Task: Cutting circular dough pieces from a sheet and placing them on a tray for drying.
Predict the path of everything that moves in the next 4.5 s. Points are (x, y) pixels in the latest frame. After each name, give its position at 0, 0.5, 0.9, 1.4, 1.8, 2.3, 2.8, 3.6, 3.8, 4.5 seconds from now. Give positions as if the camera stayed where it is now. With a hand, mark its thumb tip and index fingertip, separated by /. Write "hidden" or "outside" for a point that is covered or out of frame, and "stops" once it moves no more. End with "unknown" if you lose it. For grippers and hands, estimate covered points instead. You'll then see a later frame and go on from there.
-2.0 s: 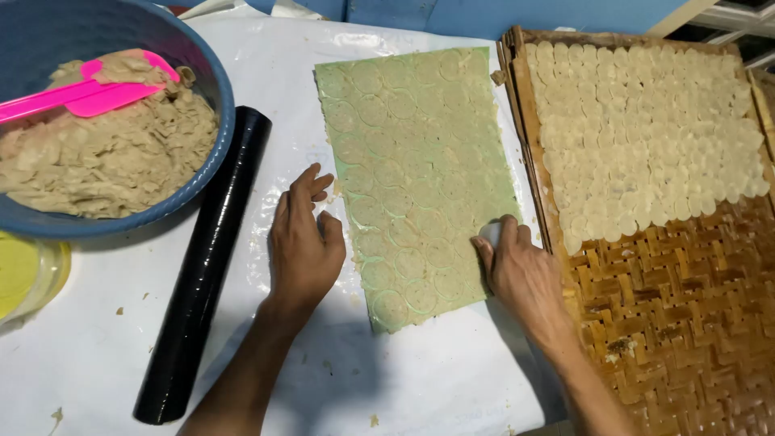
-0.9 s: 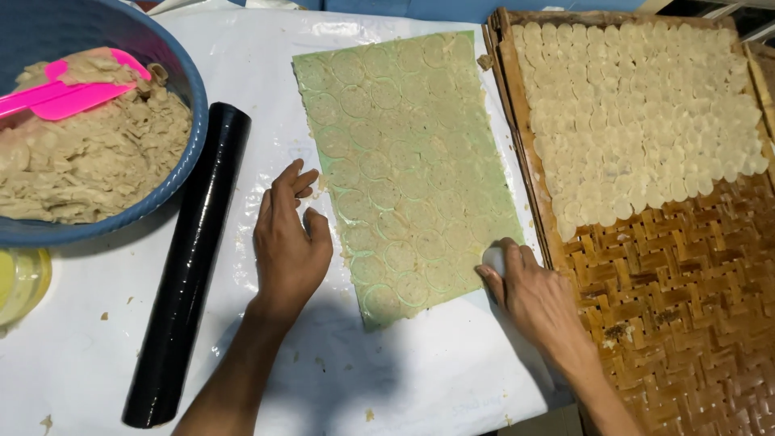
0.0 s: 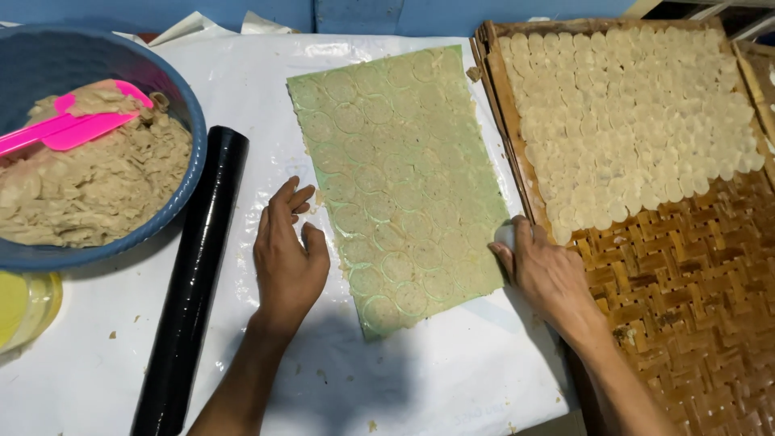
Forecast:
green board with dough sheet: (400, 187) (400, 187) (400, 187) (400, 187) (400, 187) (400, 187) (400, 187) (400, 187) (400, 187) (423, 186)
small white round cutter: (507, 236) (520, 240) (476, 306) (362, 343) (333, 303) (332, 298) (315, 281) hidden hidden (275, 274)
left hand: (304, 230)/(297, 181) (316, 234)/(319, 193) (326, 226)/(323, 219) (286, 258)/(291, 258) (301, 343)/(289, 359) (291, 361)/(264, 328) (232, 353)/(225, 348) (263, 241)/(227, 203) (325, 238)/(298, 215) (323, 188)/(323, 176)
right hand: (500, 243)/(518, 232) (511, 247)/(524, 239) (483, 323)/(486, 303) (356, 385)/(351, 350) (320, 343)/(311, 326) (318, 328)/(310, 309) (298, 322)/(293, 278) (433, 331)/(416, 321) (437, 332)/(421, 322) (435, 353)/(410, 332)

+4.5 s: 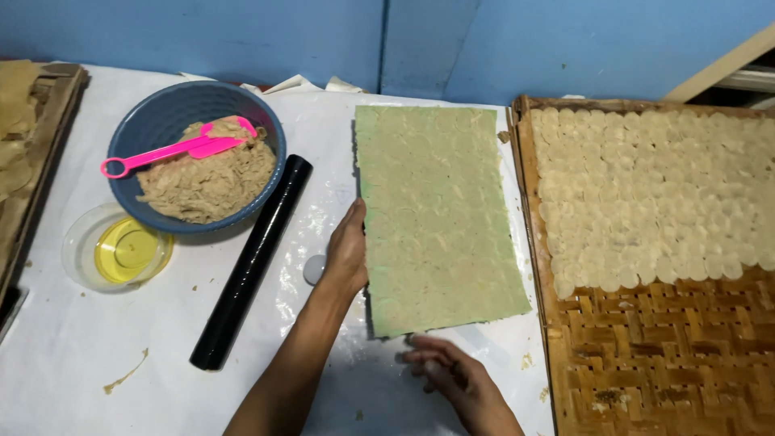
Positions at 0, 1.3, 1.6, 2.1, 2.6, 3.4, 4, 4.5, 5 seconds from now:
green board with dough sheet: (437, 218) (491, 397) outside outside (484, 414) (507, 423) outside (490, 430) (492, 431)
round dough piece: hidden hidden hidden (507, 402) (581, 321) (588, 319) (590, 325) stops
round dough piece: hidden hidden hidden outside outside outside outside outside (441, 434)
left hand: (360, 208)/(366, 200) (387, 343)/(408, 347) (383, 392)/(406, 390) (371, 412)/(395, 399) (379, 381)/(399, 371) (399, 385)/(418, 372) (398, 398)/(426, 373) (396, 395)/(395, 370) (396, 395)/(398, 370)
right hand: (427, 365)/(411, 344) (456, 356)/(457, 351) (456, 418)/(459, 400) (520, 420)/(518, 400) (589, 327)/(590, 322) (596, 321)/(599, 314) (454, 409)/(451, 396) (425, 411)/(426, 396) (429, 410)/(432, 402)

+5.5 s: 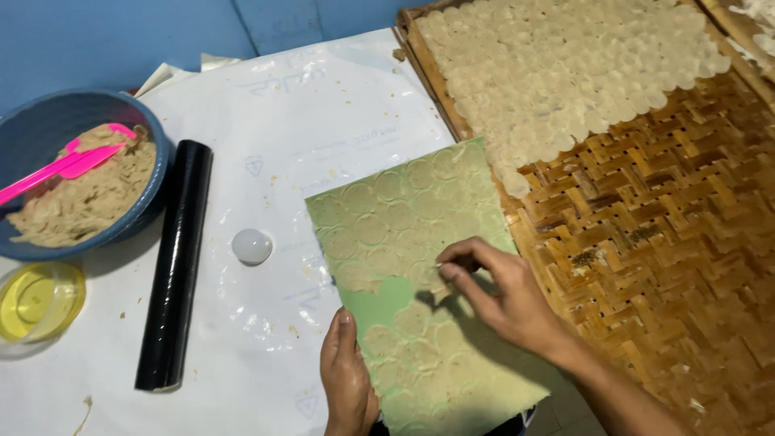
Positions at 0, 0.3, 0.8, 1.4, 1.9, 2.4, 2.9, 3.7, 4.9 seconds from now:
green board with dough sheet: (424, 288) (429, 284) (428, 276) (446, 278) (450, 281) (445, 283) (442, 289) (450, 296) (444, 291)
round dough piece: (446, 272) (516, 211) (533, 169) (529, 175) (530, 177) (524, 177) hidden hidden hidden
round dough piece: (355, 272) (355, 272) (355, 272) (355, 272) (355, 272) (355, 272) (355, 272) hidden (440, 239)
left hand: (345, 317)/(372, 302) (344, 311)/(366, 297) (343, 304)/(367, 292) (356, 302)/(378, 288) (359, 304)/(381, 289) (353, 303)/(378, 289) (356, 304)/(383, 296) (358, 307)/(382, 308) (357, 304)/(383, 288)
right hand: (447, 274)/(439, 264) (522, 203)/(519, 199) (533, 168)/(535, 159) (531, 190)/(542, 178) (547, 193)/(541, 179) (550, 193)/(549, 184) (411, 279)/(401, 266) (383, 291)/(364, 273) (453, 242)/(447, 240)

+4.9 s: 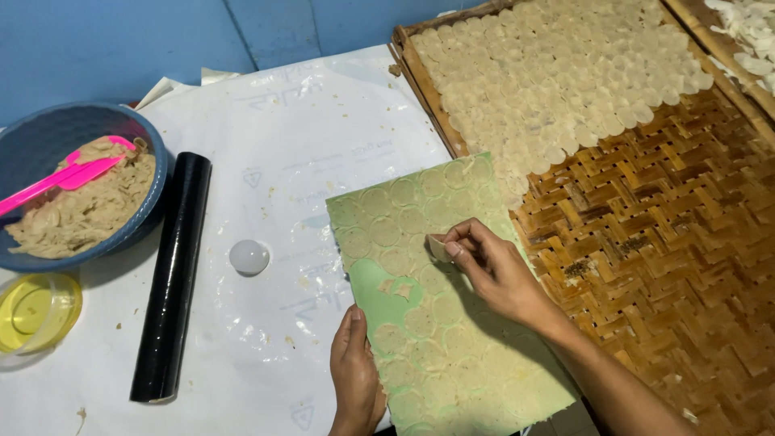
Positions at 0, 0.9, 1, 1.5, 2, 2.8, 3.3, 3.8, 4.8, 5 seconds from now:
round dough piece: (438, 248) (542, 181) (542, 178) hidden hidden hidden hidden hidden hidden hidden
round dough piece: (398, 262) (398, 262) (398, 262) (398, 262) (402, 263) (406, 272) (416, 247) (485, 228) (557, 177) (557, 177)
right hand: (452, 252)/(446, 249) (548, 178)/(548, 173) (551, 178)/(551, 171) (408, 264)/(402, 248) (406, 261)/(409, 257) (418, 266)/(404, 260) (426, 248)/(415, 231) (496, 224)/(489, 215) (573, 182)/(585, 161) (494, 238)/(493, 222)

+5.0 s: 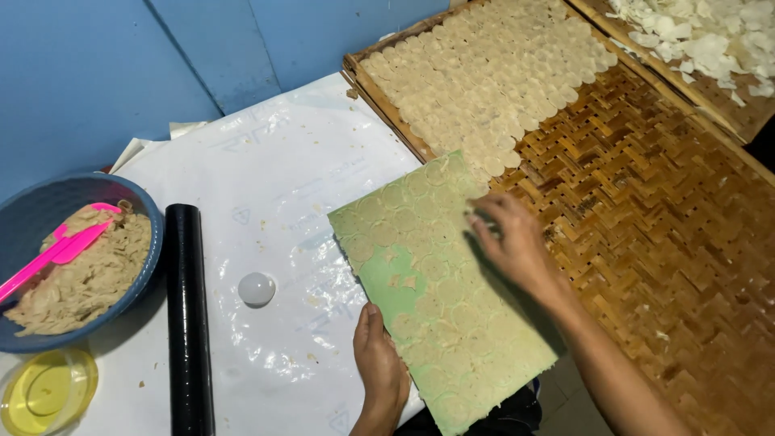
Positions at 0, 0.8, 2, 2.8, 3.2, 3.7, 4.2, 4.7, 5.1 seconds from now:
green board with dough sheet: (440, 288) (447, 278) (439, 243) (449, 239) (450, 236) (486, 200) stops
round dough piece: hidden hidden (494, 180) (513, 153) (521, 152) hidden hidden hidden hidden
left hand: (374, 310)/(395, 298) (371, 290)/(395, 280) (358, 224)/(365, 226) (368, 223)/(379, 222) (369, 218)/(382, 220) (411, 164)/(430, 167) (418, 170)/(432, 185) stops
right hand: (472, 221)/(468, 207) (426, 229)/(430, 228) (503, 180)/(499, 173) (518, 146)/(518, 140) (542, 139)/(537, 133) (560, 154)/(555, 145) (492, 142)/(488, 120) (495, 130)/(495, 127) (494, 128)/(494, 124)

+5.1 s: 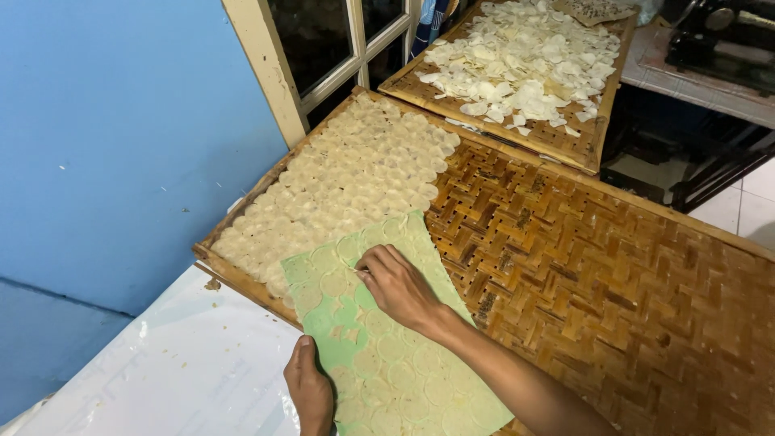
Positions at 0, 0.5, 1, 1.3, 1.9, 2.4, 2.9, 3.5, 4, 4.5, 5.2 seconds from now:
green board with dough sheet: (390, 333) (391, 332) (392, 320) (394, 318) (392, 321) (397, 337) (395, 338) (398, 332) (393, 330) (389, 329) (385, 331)
round dough piece: (361, 270) (426, 208) (460, 145) (463, 139) (457, 146) stops
round dough piece: hidden (335, 284) (335, 284) (335, 284) (335, 284) (335, 284) (335, 286) (444, 198) (475, 164) (470, 159) (443, 160)
right hand: (362, 273)/(361, 268) (437, 204)/(433, 199) (474, 141)/(469, 135) (476, 135)/(475, 128) (443, 177)/(441, 167) (344, 288)/(338, 270) (345, 282)/(343, 279) (453, 198)/(452, 190) (480, 162)/(481, 161) (480, 159)/(481, 149) (328, 291)/(322, 283)

